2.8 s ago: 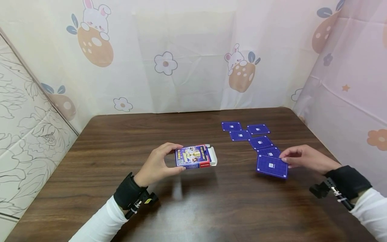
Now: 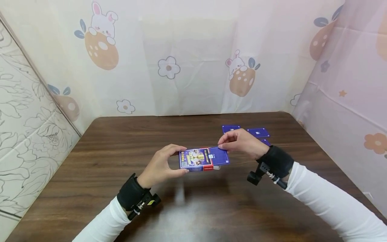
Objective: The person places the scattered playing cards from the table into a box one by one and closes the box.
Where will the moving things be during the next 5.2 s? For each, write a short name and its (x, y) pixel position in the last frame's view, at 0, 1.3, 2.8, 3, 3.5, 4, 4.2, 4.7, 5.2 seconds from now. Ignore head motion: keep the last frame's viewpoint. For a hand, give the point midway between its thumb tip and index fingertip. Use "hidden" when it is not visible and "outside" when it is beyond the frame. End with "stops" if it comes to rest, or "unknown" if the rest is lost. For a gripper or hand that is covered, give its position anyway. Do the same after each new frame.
purple playing card box: (195, 159) (191, 149) (192, 149) (192, 149) (191, 148) (191, 149) (191, 149) (189, 151) (189, 153)
blue-backed playing card: (215, 156) (211, 145) hidden hidden hidden hidden hidden hidden hidden
left hand: (193, 162) (188, 151) (188, 152) (188, 152) (187, 151) (187, 152) (187, 152) (185, 153) (185, 155)
right hand: (226, 147) (217, 144) (217, 146) (217, 147) (214, 150) (238, 144) (255, 148) (278, 159) (283, 158)

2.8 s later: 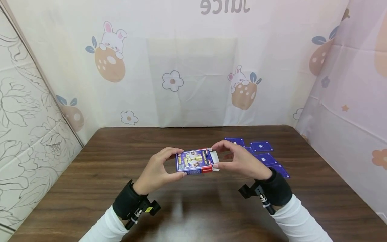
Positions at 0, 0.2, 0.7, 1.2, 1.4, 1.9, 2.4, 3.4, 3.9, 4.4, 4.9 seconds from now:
blue-backed playing card: (279, 171) (279, 171) (279, 171) (279, 171) (279, 171) (279, 171) (279, 171) (280, 170) (278, 169) (269, 167) (255, 157)
right hand: (220, 159) (219, 159) (216, 162) (241, 157) (258, 162) (283, 174) (287, 173) (286, 173) (288, 171) (284, 170) (269, 162)

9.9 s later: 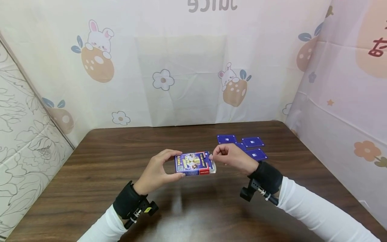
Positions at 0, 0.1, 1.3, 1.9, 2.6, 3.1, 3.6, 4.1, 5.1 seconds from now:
blue-backed playing card: (256, 155) (256, 155) (256, 155) (256, 155) (256, 151) (254, 150) (252, 151) (244, 148) (213, 149)
right hand: (219, 160) (219, 160) (227, 153) (268, 159) (266, 155) (269, 156) (271, 154) (263, 146) (233, 144)

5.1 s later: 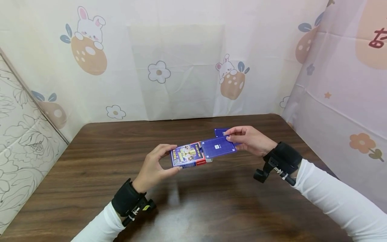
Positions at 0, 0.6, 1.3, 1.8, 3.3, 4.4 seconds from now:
blue-backed playing card: (218, 147) (214, 149) (212, 151) (211, 151) hidden hidden
right hand: (232, 138) (227, 140) (218, 141) (221, 148) (237, 135) (261, 134)

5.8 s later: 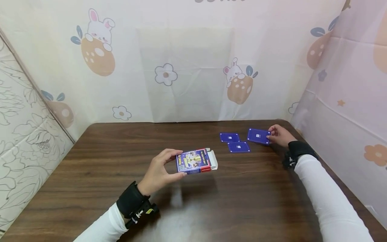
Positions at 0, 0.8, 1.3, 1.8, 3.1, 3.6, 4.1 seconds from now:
blue-backed playing card: (259, 136) (229, 139) (222, 152) (221, 154) (216, 157) (214, 157) (212, 158)
right hand: (275, 135) (247, 134) (240, 143) (237, 145) (227, 151) (226, 153) (219, 156)

